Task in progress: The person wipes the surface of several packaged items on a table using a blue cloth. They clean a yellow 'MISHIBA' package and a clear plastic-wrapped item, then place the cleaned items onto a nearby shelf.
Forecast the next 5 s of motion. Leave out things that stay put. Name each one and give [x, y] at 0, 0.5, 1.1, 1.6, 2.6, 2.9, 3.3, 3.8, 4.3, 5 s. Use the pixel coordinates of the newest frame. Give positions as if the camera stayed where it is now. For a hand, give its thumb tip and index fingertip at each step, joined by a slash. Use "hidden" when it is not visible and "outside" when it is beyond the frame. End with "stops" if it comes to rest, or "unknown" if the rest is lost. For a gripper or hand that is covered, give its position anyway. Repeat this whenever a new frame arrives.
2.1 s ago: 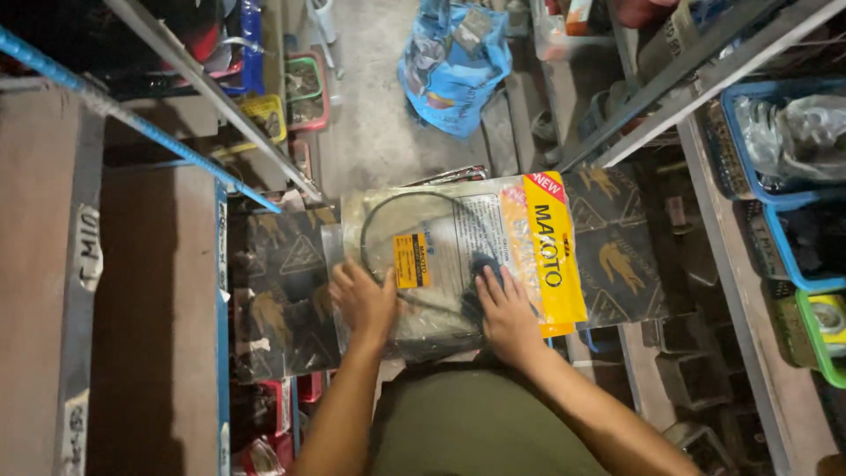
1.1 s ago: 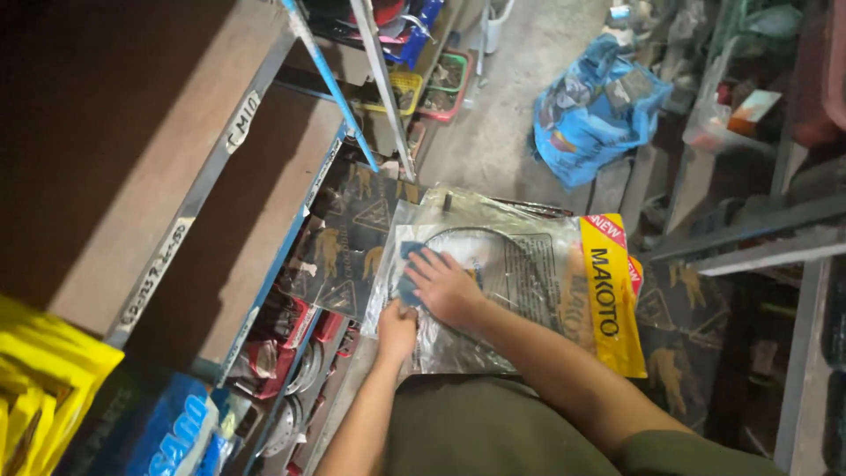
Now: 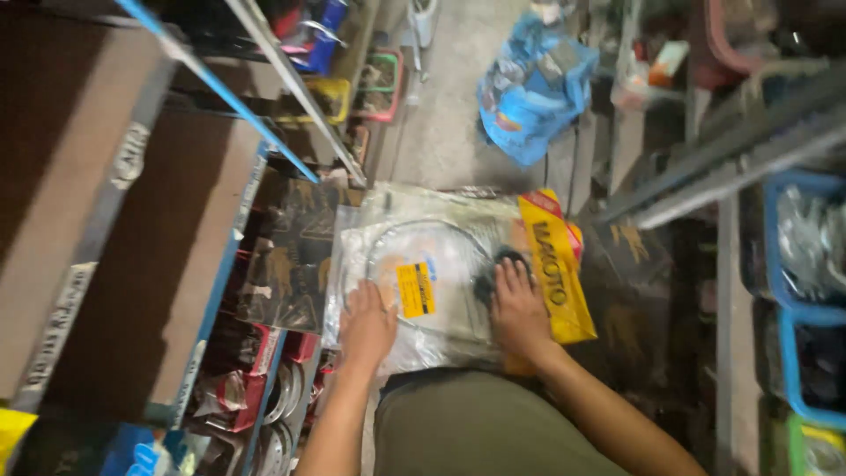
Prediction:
blue cloth: [504, 276] [396, 222] [394, 208] [536, 205] [489, 294] [523, 273] [477, 205] [383, 284] [457, 241] [387, 206]
clear MAKOTO cable package with yellow header: [460, 284] [453, 278] [453, 263] [462, 269] [462, 260] [456, 262] [442, 267] [456, 273] [455, 279] [433, 257]
left hand: [394, 310]/[369, 284] [383, 319]/[364, 284] [372, 304]/[359, 287] [377, 276]/[372, 260] [389, 261]/[385, 234] [386, 269]/[382, 237] [411, 285]/[376, 256] [387, 311]/[355, 281] [347, 301]/[342, 291] [358, 297]/[348, 264]
right hand: [494, 297]/[497, 268] [389, 242]/[387, 215] [391, 222]/[384, 198] [522, 213]/[544, 198] [473, 317]/[481, 286] [503, 289]/[519, 266] [462, 219]/[475, 196] [397, 317]/[377, 290] [450, 269]/[451, 240] [388, 225]/[374, 197]

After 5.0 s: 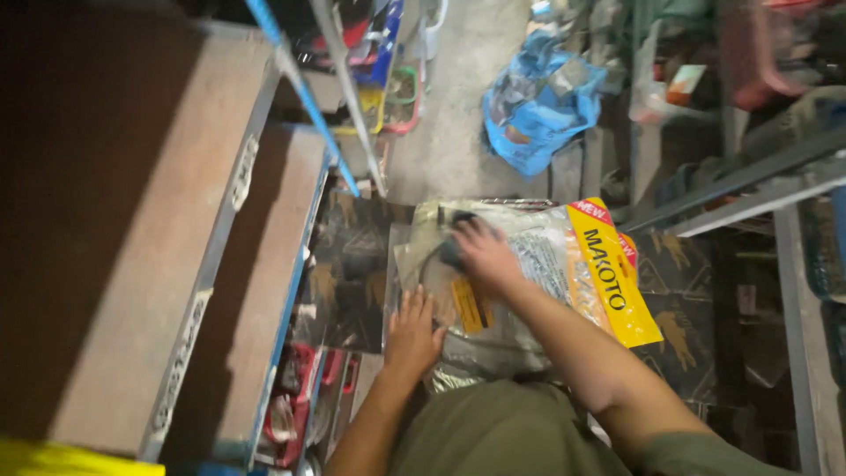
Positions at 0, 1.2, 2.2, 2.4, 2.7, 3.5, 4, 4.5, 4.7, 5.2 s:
blue cloth: [463, 238] [602, 295] [472, 290] [508, 320] [533, 290] [460, 337] [605, 303] [517, 236] [450, 271] [512, 233]
clear MAKOTO cable package with yellow header: [518, 291] [516, 296] [514, 304] [525, 306] [522, 309] [516, 288] [525, 285] [517, 284] [517, 293] [522, 297]
left hand: [442, 332]/[429, 298] [469, 321]/[448, 284] [479, 345]/[432, 293] [482, 344]/[434, 293] [458, 335]/[427, 299] [453, 280]/[441, 253] [461, 274]/[450, 249] [471, 326]/[432, 290] [482, 344]/[436, 307] [487, 342]/[444, 306]
right hand: [461, 257]/[450, 230] [591, 301]/[610, 287] [475, 316]/[463, 287] [512, 343]/[497, 311] [524, 313]/[521, 282] [445, 363]/[431, 346] [591, 319]/[598, 295] [500, 260]/[509, 229] [450, 310]/[439, 288] [508, 249]/[507, 223]

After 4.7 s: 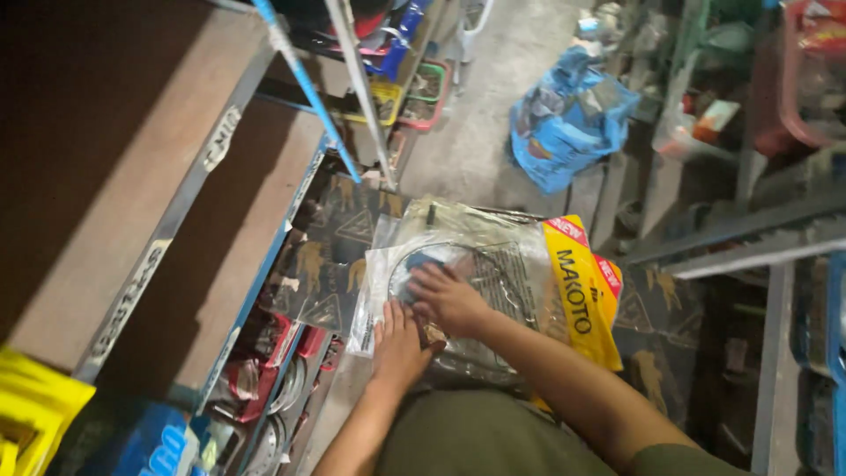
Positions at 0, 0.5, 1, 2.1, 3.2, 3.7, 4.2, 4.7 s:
blue cloth: [422, 271] [493, 245] [601, 300] [536, 265] [500, 274] [514, 340] [508, 251] [425, 278]
clear MAKOTO cable package with yellow header: [486, 304] [487, 308] [513, 316] [510, 307] [505, 328] [509, 329] [498, 311] [505, 314]
left hand: [443, 348]/[405, 305] [443, 346]/[410, 303] [475, 337]/[464, 286] [450, 332]/[433, 269] [456, 352]/[432, 295] [452, 334]/[436, 294] [442, 320]/[428, 286] [422, 277]/[420, 256]
right hand: [415, 309]/[408, 286] [485, 260]/[489, 234] [588, 312]/[608, 294] [516, 278]/[536, 255] [493, 301]/[491, 275] [507, 370]/[504, 340] [497, 273]/[498, 245] [405, 315]/[404, 294]

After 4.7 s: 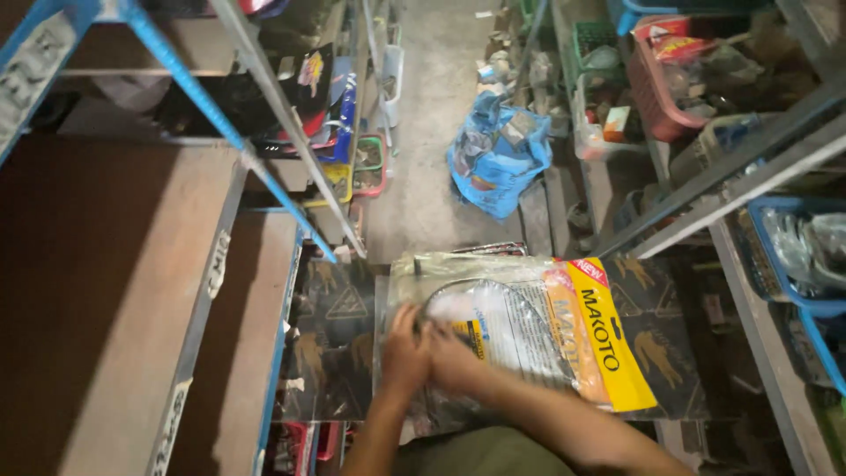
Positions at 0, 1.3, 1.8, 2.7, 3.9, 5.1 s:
blue cloth: [428, 328] [495, 281] [516, 325] [476, 277] [531, 320] [558, 333]
left hand: [426, 328]/[418, 308] [483, 354]/[455, 329] [482, 352]/[461, 333] [453, 352]/[445, 327] [452, 347]/[439, 323] [452, 336]/[439, 326]
right hand: [422, 371]/[413, 351] [492, 302]/[485, 275] [516, 350]/[508, 322] [468, 299]/[464, 271] [529, 345]/[530, 313] [553, 359]/[560, 326]

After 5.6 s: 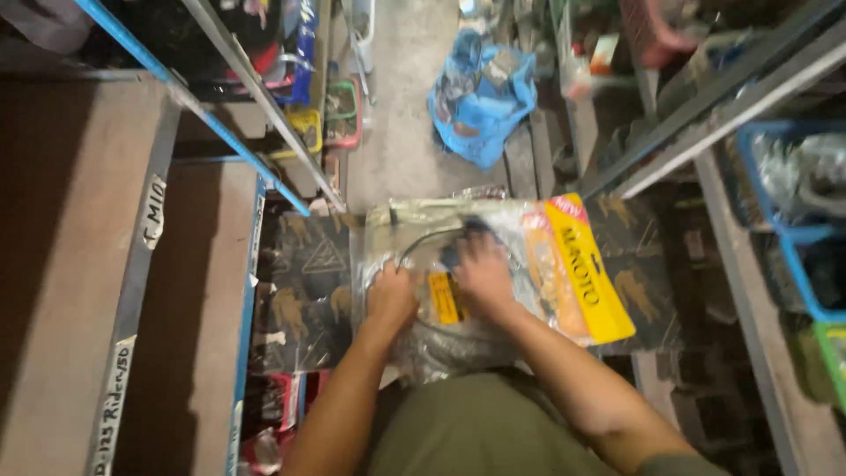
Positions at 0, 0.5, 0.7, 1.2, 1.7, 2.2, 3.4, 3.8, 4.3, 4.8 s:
blue cloth: [467, 243] [498, 299] [556, 268] [465, 224] [385, 333] [384, 303] [566, 294] [541, 246] [439, 213] [391, 289]
clear MAKOTO cable package with yellow header: [492, 284] [498, 275] [486, 283] [483, 285] [469, 286] [481, 288] [498, 269] [500, 270] [471, 286] [491, 278]
left hand: [413, 297]/[401, 278] [436, 288]/[407, 264] [442, 296]/[402, 270] [453, 336]/[414, 317] [414, 377]/[387, 373] [406, 373]/[378, 370] [463, 280]/[448, 249] [459, 280]/[444, 250] [421, 300]/[401, 275] [405, 343]/[378, 328]
right hand: [457, 270]/[463, 242] [502, 321]/[492, 295] [549, 284]/[558, 258] [465, 244]/[456, 220] [402, 353]/[383, 342] [403, 326]/[381, 315] [557, 313]/[566, 294] [534, 265]/[532, 253] [439, 230]/[435, 224] [404, 314]/[386, 296]

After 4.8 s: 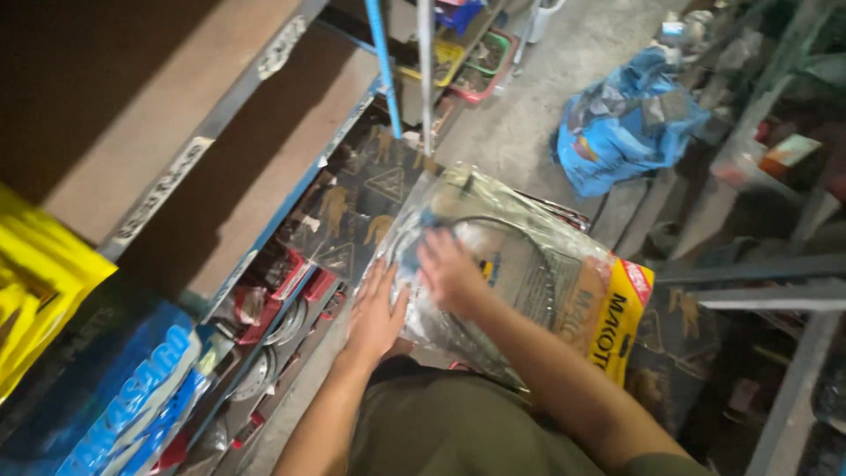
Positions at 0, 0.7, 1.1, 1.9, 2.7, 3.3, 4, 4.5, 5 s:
blue cloth: [426, 243] [521, 266] [588, 283] [624, 267] [556, 346] [599, 302] [457, 263] [448, 273] [440, 240]
clear MAKOTO cable package with yellow header: [516, 291] [513, 307] [514, 298] [522, 290] [537, 287] [512, 283] [527, 280] [526, 286] [513, 287]
left hand: [407, 293]/[395, 266] [457, 289]/[451, 263] [463, 286]/[453, 265] [471, 261]/[466, 245] [490, 238]/[470, 224] [469, 257]/[451, 227] [466, 276]/[429, 244] [460, 298]/[420, 274] [439, 278]/[417, 250]
right hand: [422, 271]/[418, 246] [515, 285]/[522, 260] [571, 299]/[596, 280] [603, 268]/[634, 268] [533, 358]/[554, 338] [578, 317]/[603, 302] [453, 308]/[447, 280] [452, 298]/[441, 268] [434, 267]/[429, 245]

